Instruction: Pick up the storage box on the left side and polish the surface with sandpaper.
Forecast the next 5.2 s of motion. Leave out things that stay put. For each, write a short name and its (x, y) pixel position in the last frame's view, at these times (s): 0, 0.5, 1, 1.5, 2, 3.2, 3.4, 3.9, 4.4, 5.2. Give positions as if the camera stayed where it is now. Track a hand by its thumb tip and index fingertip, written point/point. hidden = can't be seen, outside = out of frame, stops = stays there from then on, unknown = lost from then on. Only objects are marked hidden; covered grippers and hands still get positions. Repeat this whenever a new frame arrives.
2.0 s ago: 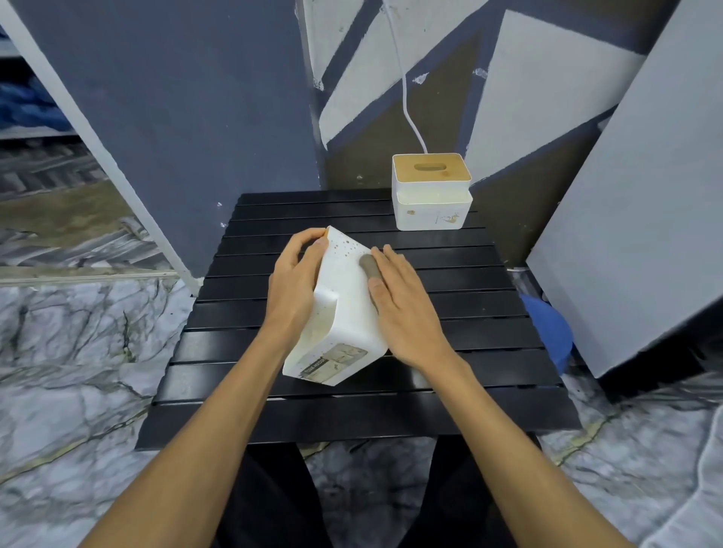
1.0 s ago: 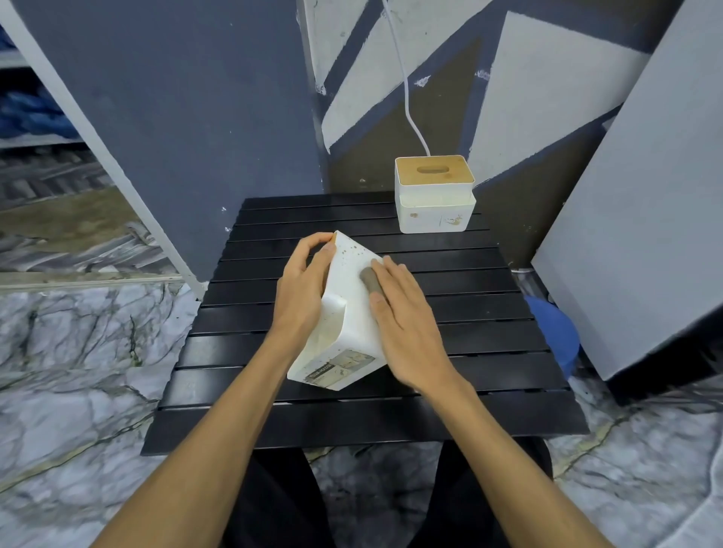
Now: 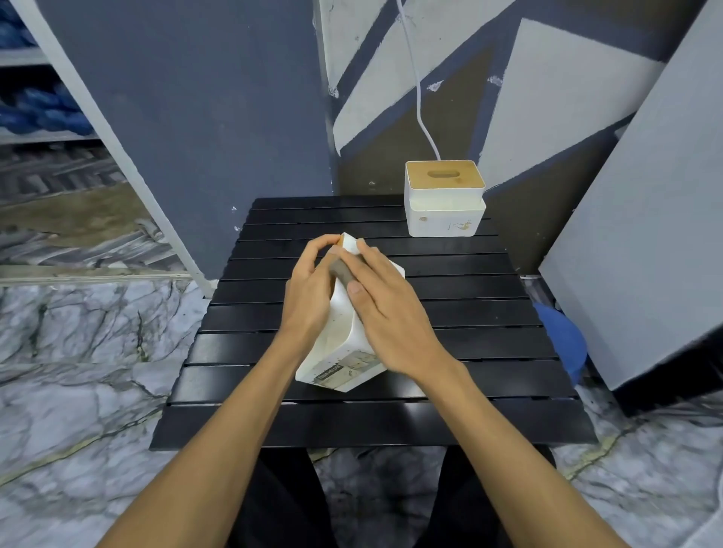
white storage box with wooden lid and label: (345, 319) (348, 317) (350, 317) (351, 317) (351, 316) (351, 313) (351, 314) (348, 309) (315, 334) (336, 308)
gray sandpaper piece: (341, 271) (353, 260) (362, 263) (372, 269) (360, 260) (350, 238) (369, 244) (381, 252) (339, 305) (345, 315)
left hand: (339, 247)/(349, 237) (345, 246)/(355, 236) (349, 244)/(358, 237) (348, 243)/(356, 235) (341, 243)/(349, 235) (331, 244)/(338, 236) (328, 250)/(337, 238) (324, 265)/(327, 239) (285, 259)/(300, 268) (301, 268)/(314, 250)
right hand: (353, 276)/(338, 247) (361, 269)/(359, 234) (369, 274)/(360, 242) (377, 279)/(373, 251) (366, 264)/(356, 243) (356, 241)/(344, 225) (376, 243)/(359, 237) (388, 252)/(369, 236) (348, 314)/(340, 276) (355, 331)/(351, 287)

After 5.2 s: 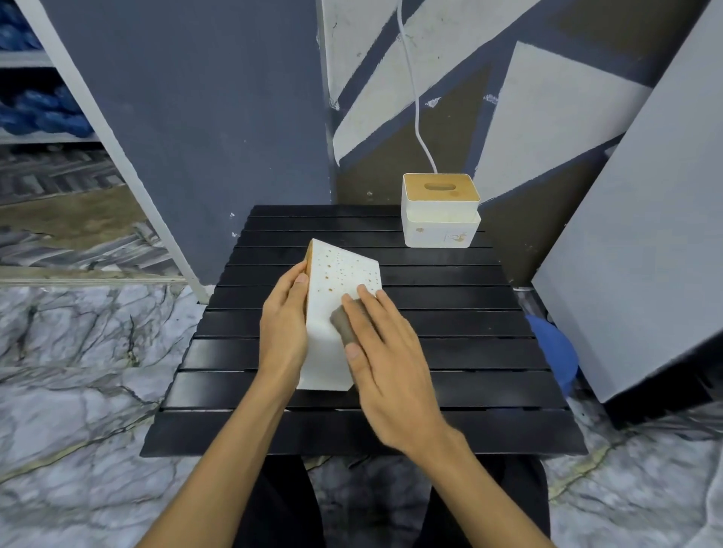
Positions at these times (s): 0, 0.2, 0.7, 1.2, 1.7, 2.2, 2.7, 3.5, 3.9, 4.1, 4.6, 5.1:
white storage box with wooden lid and label: (333, 316) (339, 312) (343, 313) (343, 319) (354, 319) stops
gray sandpaper piece: (342, 323) (322, 319) (322, 307) (356, 303) (378, 294) (384, 304) (364, 313) (366, 302) (373, 292) (380, 300) (378, 281) (388, 280)
left hand: (300, 276)/(313, 259) (307, 277)/(318, 260) (315, 277)/(325, 262) (317, 276)/(331, 261) (332, 273)/(344, 256) (332, 277)/(345, 260) (334, 275)/(346, 259) (331, 275)/(344, 258) (327, 272)/(340, 259) (330, 255)/(345, 261) (340, 250)/(355, 244) (345, 250)/(360, 244)
right hand: (352, 339)/(349, 296) (331, 337)/(333, 289) (332, 320)/(327, 280) (364, 314)/(360, 283) (388, 299)/(381, 273) (392, 314)/(387, 284) (372, 323)/(365, 288) (377, 313)/(363, 283) (384, 301)/(372, 273) (382, 310)/(382, 273) (383, 294)/(382, 263) (394, 292)/(394, 263)

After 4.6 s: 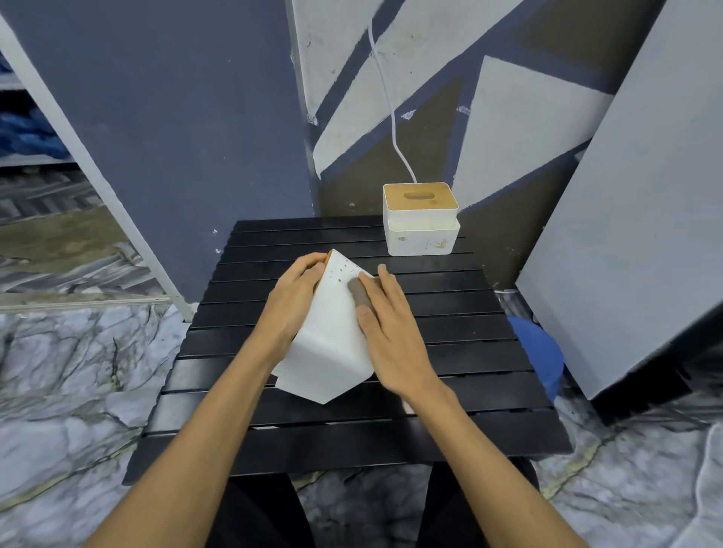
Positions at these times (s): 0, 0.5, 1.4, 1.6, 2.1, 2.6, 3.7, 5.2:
white storage box with wooden lid and label: (331, 329) (335, 329) (332, 329) (329, 328) (328, 330) (329, 330) (328, 332) (311, 331)
gray sandpaper piece: (359, 292) (369, 290) (361, 291) (335, 291) (335, 292) (332, 287) (325, 265) (326, 260)
left hand: (320, 263)/(335, 256) (325, 263)/(340, 256) (321, 263)/(334, 258) (318, 262)/(332, 257) (327, 262)/(340, 257) (327, 266)/(341, 255) (322, 264)/(336, 256) (301, 278)/(312, 285)
right hand: (364, 304)/(363, 273) (375, 302)/(375, 273) (367, 303)/(364, 273) (344, 303)/(340, 266) (339, 300)/(337, 259) (333, 292)/(334, 254) (329, 270)/(328, 239) (324, 263)/(329, 256)

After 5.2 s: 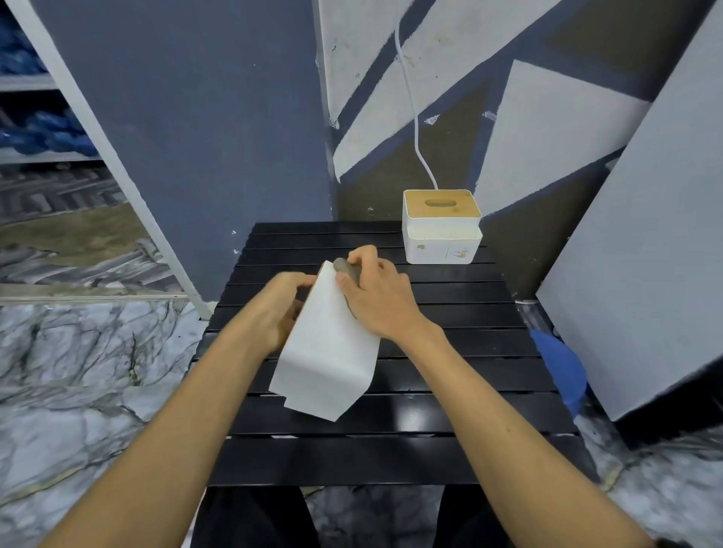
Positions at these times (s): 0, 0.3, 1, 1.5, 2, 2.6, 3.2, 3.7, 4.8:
white storage box with wooden lid and label: (328, 341) (324, 334) (333, 333) (330, 339) (333, 340) (343, 342) (342, 342) (338, 343) (346, 344)
gray sandpaper piece: (346, 269) (346, 274) (351, 311) (313, 329) (329, 324) (362, 336) (347, 331) (335, 319) (351, 305)
left hand: (320, 287)/(330, 295) (315, 271)/(328, 287) (314, 284)/(318, 268) (304, 296)/(315, 279) (313, 295)/(326, 279) (327, 296)/(341, 280) (328, 295)/(341, 279) (322, 297)/(336, 280) (332, 296)/(344, 280)
right hand: (343, 272)/(348, 265) (343, 280)/(342, 258) (359, 317)/(345, 296) (322, 342)/(319, 303) (338, 338)/(336, 299) (368, 352)/(364, 311) (356, 348)/(351, 306) (342, 333)/(339, 294) (359, 317)/(349, 284)

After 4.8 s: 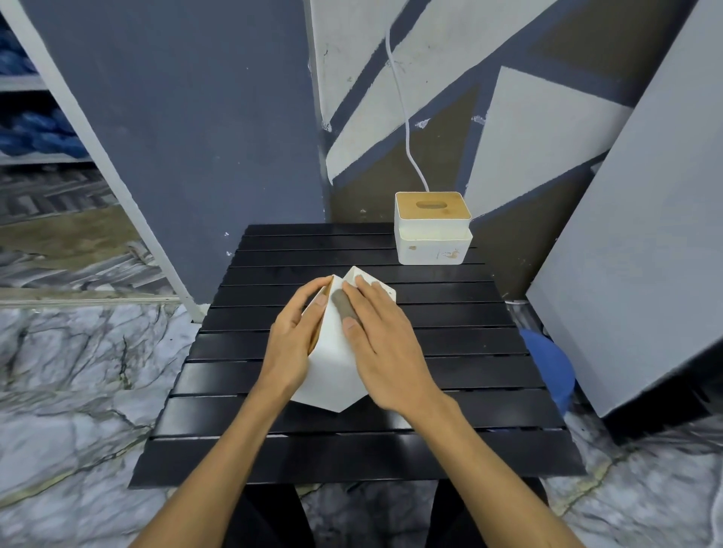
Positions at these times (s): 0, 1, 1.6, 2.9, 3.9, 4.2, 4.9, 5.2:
gray sandpaper piece: (343, 304) (335, 294) (345, 291) (380, 287) (363, 287) (375, 271) (368, 318) (364, 289)
right hand: (351, 316)/(342, 284) (345, 305)/(337, 273) (354, 301)/(346, 273) (383, 297)/(384, 271) (368, 296)/(367, 268) (379, 277)/(370, 260) (373, 329)/(364, 298) (370, 297)/(366, 270)

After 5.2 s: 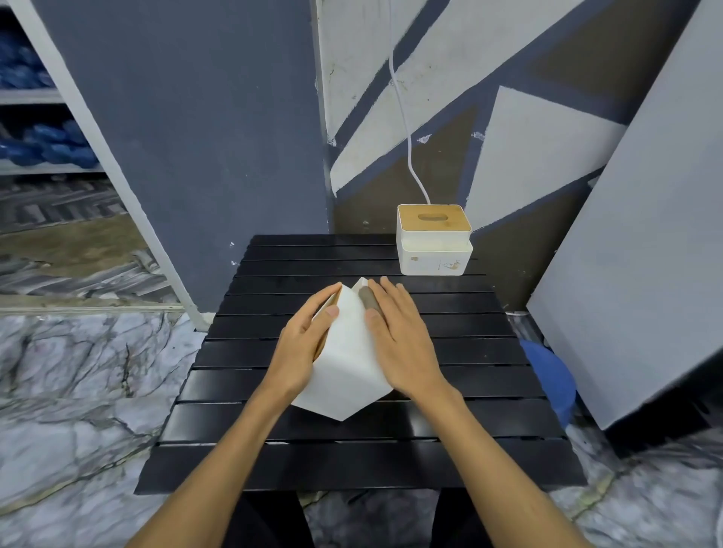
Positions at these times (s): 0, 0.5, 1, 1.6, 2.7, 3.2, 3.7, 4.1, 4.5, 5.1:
white storage box with wooden lid and label: (346, 351) (348, 351) (326, 356) (343, 341) (323, 350) (320, 350) (320, 351) (326, 352) (333, 352) (334, 353)
gray sandpaper piece: (368, 298) (375, 285) (361, 293) (390, 312) (341, 338) (339, 330) (336, 340) (343, 331) (355, 331) (355, 332)
left hand: (335, 310)/(343, 286) (335, 312)/(347, 294) (319, 297)/(327, 323) (326, 319)/(323, 297) (293, 307)/(302, 290) (288, 310)/(299, 292) (288, 311)/(299, 294) (299, 309)/(311, 293) (309, 307)/(323, 290) (310, 305)/(323, 288)
right hand: (373, 306)/(370, 280) (376, 290)/(371, 269) (363, 299)/(361, 275) (383, 316)/(385, 286) (349, 344)/(341, 318) (349, 335)/(340, 312) (345, 347)/(338, 320) (352, 338)/(345, 313) (363, 338)/(356, 311) (363, 343)/(356, 311)

